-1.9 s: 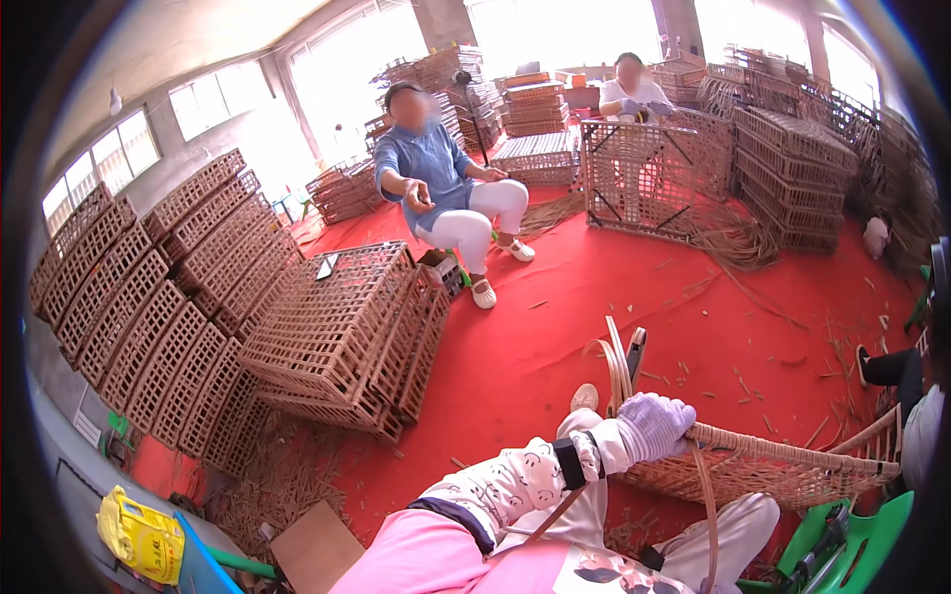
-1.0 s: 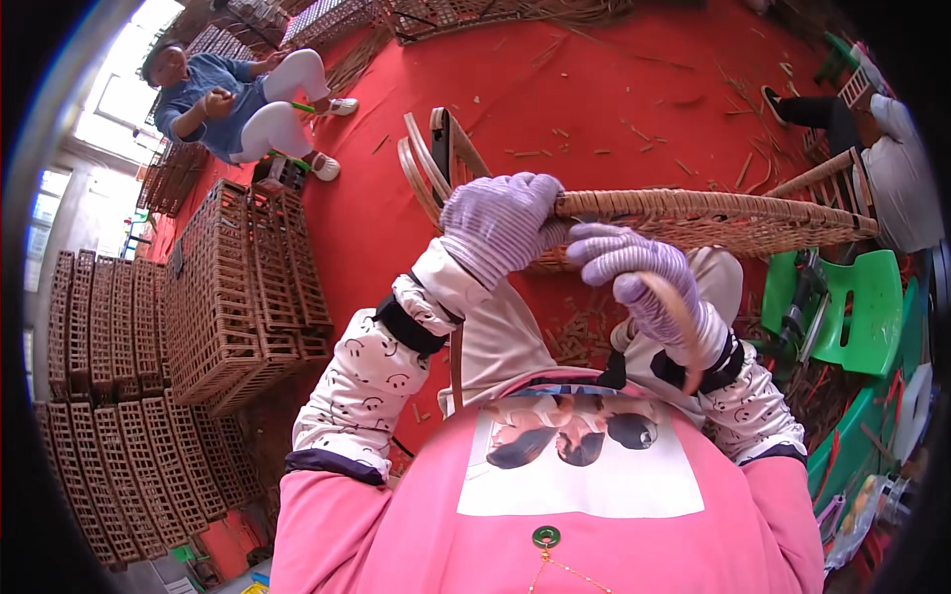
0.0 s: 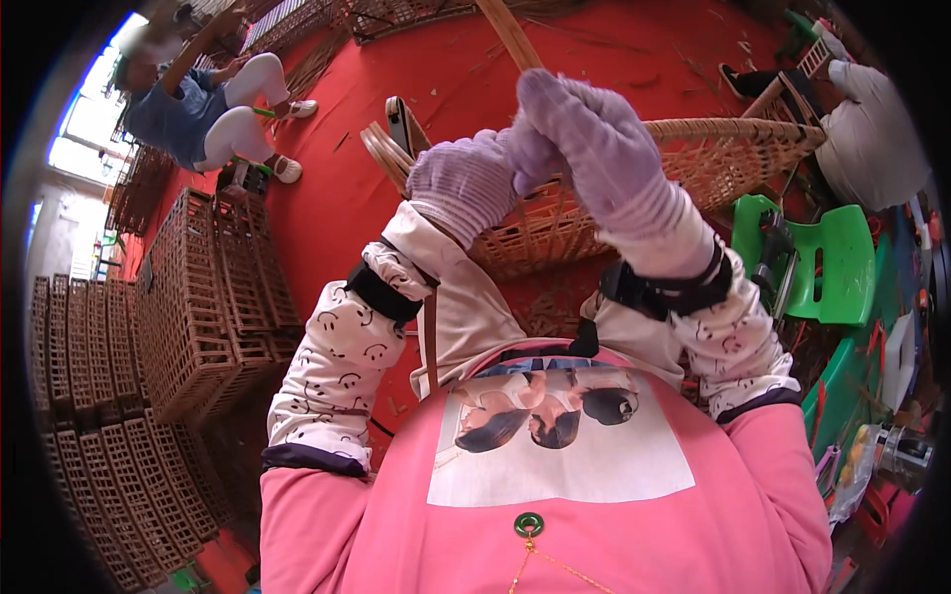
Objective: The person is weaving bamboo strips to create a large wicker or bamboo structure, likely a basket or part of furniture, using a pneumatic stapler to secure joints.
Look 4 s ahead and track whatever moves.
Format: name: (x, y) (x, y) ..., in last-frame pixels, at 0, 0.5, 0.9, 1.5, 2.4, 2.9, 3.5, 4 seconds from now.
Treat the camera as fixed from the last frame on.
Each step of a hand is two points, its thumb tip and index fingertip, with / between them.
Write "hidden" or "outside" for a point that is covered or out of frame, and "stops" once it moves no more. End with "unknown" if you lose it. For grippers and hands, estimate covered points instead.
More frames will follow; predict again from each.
woven wicker frame: (669, 171) (627, 159) (623, 127) (600, 119) (614, 113) (613, 118) (598, 109) (629, 111)
bamboo binding strip: (513, 42) outside (456, 29) (468, 30) (482, 42) (475, 45) (465, 55) (490, 49)
gray pneumatic stapler: (776, 260) (776, 260) (776, 255) (791, 246) (585, 179) (587, 179) (725, 179) (775, 265)
left hand: (523, 172)/(502, 158) (510, 117)/(501, 86) (511, 104)/(494, 77) (511, 67)/(503, 79) (516, 68)/(503, 105) (517, 74)/(500, 105) (501, 105)/(503, 98) (535, 139)/(525, 106)
right hand: (534, 87)/(522, 151) (748, 215)/(744, 211) (758, 265)/(781, 267) (773, 258)/(780, 252) (579, 242)/(569, 185) (584, 228)/(571, 186) (693, 220)/(702, 203) (758, 278)/(778, 275)

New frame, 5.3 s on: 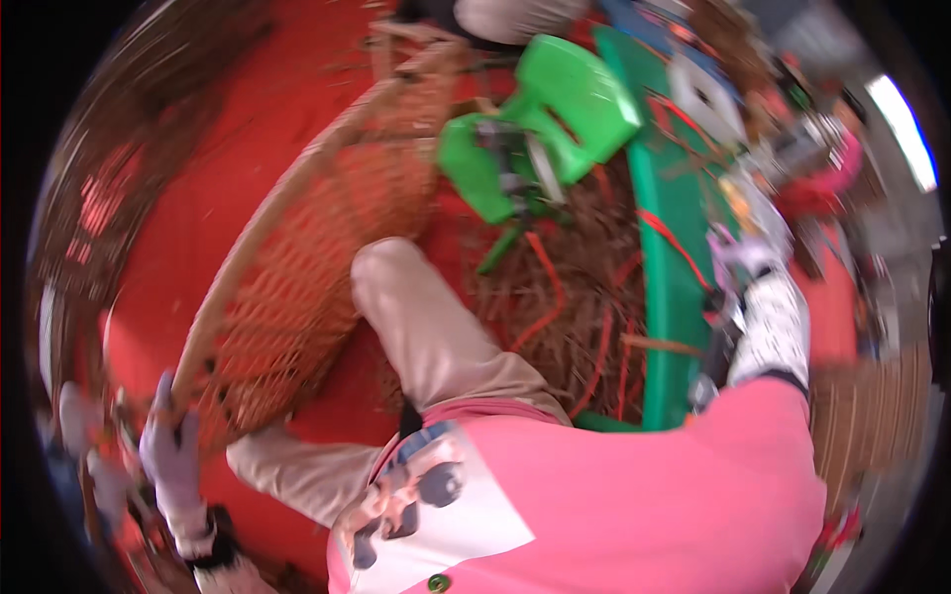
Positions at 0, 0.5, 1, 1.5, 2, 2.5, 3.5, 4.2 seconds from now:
woven wicker frame: (312, 260) (307, 298) (288, 322) (244, 370) (257, 363) (256, 368) (323, 285) (344, 254)
bamboo binding strip: hidden (170, 450) (306, 435) (97, 323) (109, 301) (122, 308) (533, 50) hidden
pink-handled cutters: (722, 252) (649, 253) (486, 263) (251, 297) (237, 299) (228, 293) (484, 163) hidden
left hand: (186, 414)/(168, 375) (231, 396)/(207, 368) (236, 410)/(222, 391) (165, 368)/(174, 355) (165, 356)/(176, 339) (162, 349)/(175, 335) (199, 409)/(199, 390) (183, 415)/(180, 393)

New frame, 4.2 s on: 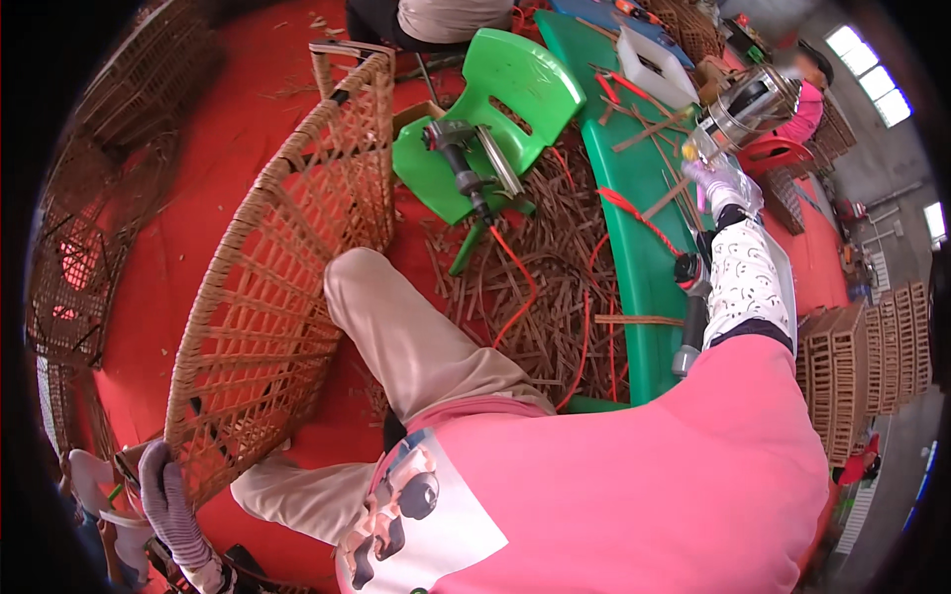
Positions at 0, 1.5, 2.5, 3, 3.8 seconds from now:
woven wicker frame: (282, 282) (230, 372) (241, 291) (232, 263) (201, 261)
flat metal weaving knife: hidden hidden (300, 403) (253, 329) (285, 352)
left hand: (167, 468)/(161, 448) (179, 428)/(175, 440) (225, 353)/(222, 348) (254, 354)/(241, 332) (269, 306)/(279, 293)
right hand: (684, 175)/(698, 186) (733, 107)/(730, 99) (271, 382)/(296, 414) (270, 353)/(267, 371) (239, 352)/(266, 360)

